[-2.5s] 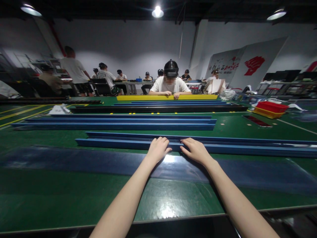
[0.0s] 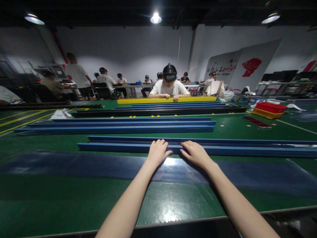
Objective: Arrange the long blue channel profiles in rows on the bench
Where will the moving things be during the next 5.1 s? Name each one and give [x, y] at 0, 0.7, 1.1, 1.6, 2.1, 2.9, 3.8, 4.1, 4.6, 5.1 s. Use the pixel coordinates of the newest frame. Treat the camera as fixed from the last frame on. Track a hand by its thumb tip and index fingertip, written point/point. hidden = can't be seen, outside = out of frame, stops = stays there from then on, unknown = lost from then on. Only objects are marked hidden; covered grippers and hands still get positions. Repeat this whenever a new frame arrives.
long blue channel profile: [203, 147] [197, 146] [195, 145] [192, 145] [196, 146] stops
left hand: [172, 151]/[167, 148] [167, 150]/[163, 147] [160, 149]/[159, 147] [148, 149]/[148, 147] [147, 150]/[145, 147] [151, 151]/[152, 149] [150, 150]/[148, 149] stops
right hand: [181, 150]/[180, 148] [180, 149]/[180, 149] [174, 148]/[174, 148] [164, 149]/[167, 148] [167, 150]/[165, 149] [175, 151]/[173, 151] [165, 151]/[167, 150] stops

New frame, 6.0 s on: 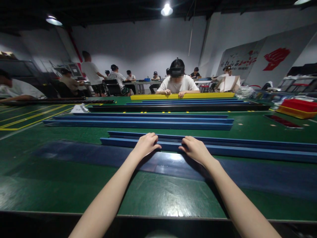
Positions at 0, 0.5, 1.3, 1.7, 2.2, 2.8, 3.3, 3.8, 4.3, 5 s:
long blue channel profile: [215, 147] [215, 146] [215, 147] [215, 146] [216, 147] [221, 149] [226, 150] [229, 150] stops
left hand: [161, 147]/[156, 144] [155, 146]/[149, 143] [156, 146]/[149, 144] [156, 146]/[150, 144] [157, 147]/[151, 145] [163, 149]/[157, 146] [160, 148]/[156, 146] [156, 148]/[152, 145] [155, 148]/[150, 145] [153, 147]/[148, 145]
right hand: [180, 147]/[183, 147] [181, 147]/[183, 147] [181, 147]/[183, 147] [181, 147]/[183, 147] [181, 145]/[186, 148] [175, 148]/[178, 148] [181, 147]/[185, 149] [185, 147]/[189, 149] stops

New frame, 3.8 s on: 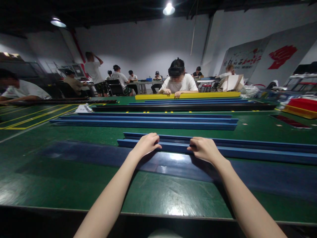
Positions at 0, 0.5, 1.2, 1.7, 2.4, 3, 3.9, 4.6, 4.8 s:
left hand: [161, 147]/[157, 145] [160, 148]/[155, 144] [158, 146]/[152, 144] [153, 147]/[149, 143] [153, 147]/[147, 143] [153, 147]/[147, 143] [152, 146]/[147, 143] [155, 146]/[149, 144] [155, 146]/[150, 144]
right hand: [190, 147]/[194, 149] [190, 147]/[193, 149] [189, 147]/[193, 149] [188, 147]/[192, 149] [188, 148]/[192, 149] [188, 148]/[191, 148] [183, 148]/[185, 149] stops

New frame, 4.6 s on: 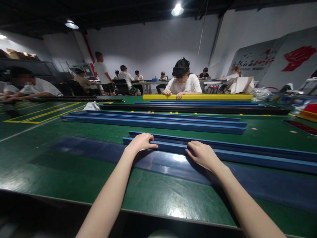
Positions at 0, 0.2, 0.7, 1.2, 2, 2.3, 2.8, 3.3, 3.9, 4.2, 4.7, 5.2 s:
long blue channel profile: [242, 154] [242, 154] [242, 154] [243, 155] [241, 154] [242, 154] [242, 154] [241, 154] [241, 154] [244, 154] [250, 154] [257, 155]
left hand: [158, 146]/[152, 144] [158, 146]/[153, 143] [158, 146]/[153, 143] [154, 145]/[147, 143] [150, 144]/[144, 142] [151, 144]/[143, 142] [152, 144]/[147, 143] [152, 137]/[150, 141] [153, 137]/[151, 140] [162, 142]/[159, 142] [179, 152]/[173, 149] [198, 154]/[192, 150]
right hand: [187, 150]/[189, 151] [187, 150]/[189, 151] [187, 150]/[189, 151] [187, 150]/[189, 151] [187, 150]/[189, 151] [187, 150]/[189, 151] [187, 150]/[189, 151] [187, 150]/[189, 151] [186, 150]/[187, 149] [186, 151]/[186, 148] [190, 150]/[191, 151] [215, 154]/[214, 154]

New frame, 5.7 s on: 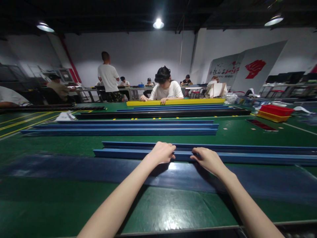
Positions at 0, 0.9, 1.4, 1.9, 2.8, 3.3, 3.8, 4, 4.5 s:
long blue channel profile: [214, 153] [190, 149] [180, 147] [171, 145] [164, 138] stops
left hand: [174, 156]/[171, 154] [165, 151]/[163, 149] [152, 147]/[153, 148] [141, 145]/[140, 145] [136, 140]/[137, 137] [136, 191]/[147, 161] [138, 188]/[148, 163] [138, 190]/[149, 164] [141, 198]/[151, 168]
right hand: [193, 155]/[193, 157] [172, 151]/[175, 152] [189, 150]/[189, 150] [188, 147]/[187, 148] [187, 145]/[188, 136] [172, 194]/[162, 163] [175, 191]/[164, 169] [177, 192]/[164, 168] [180, 198]/[167, 173]

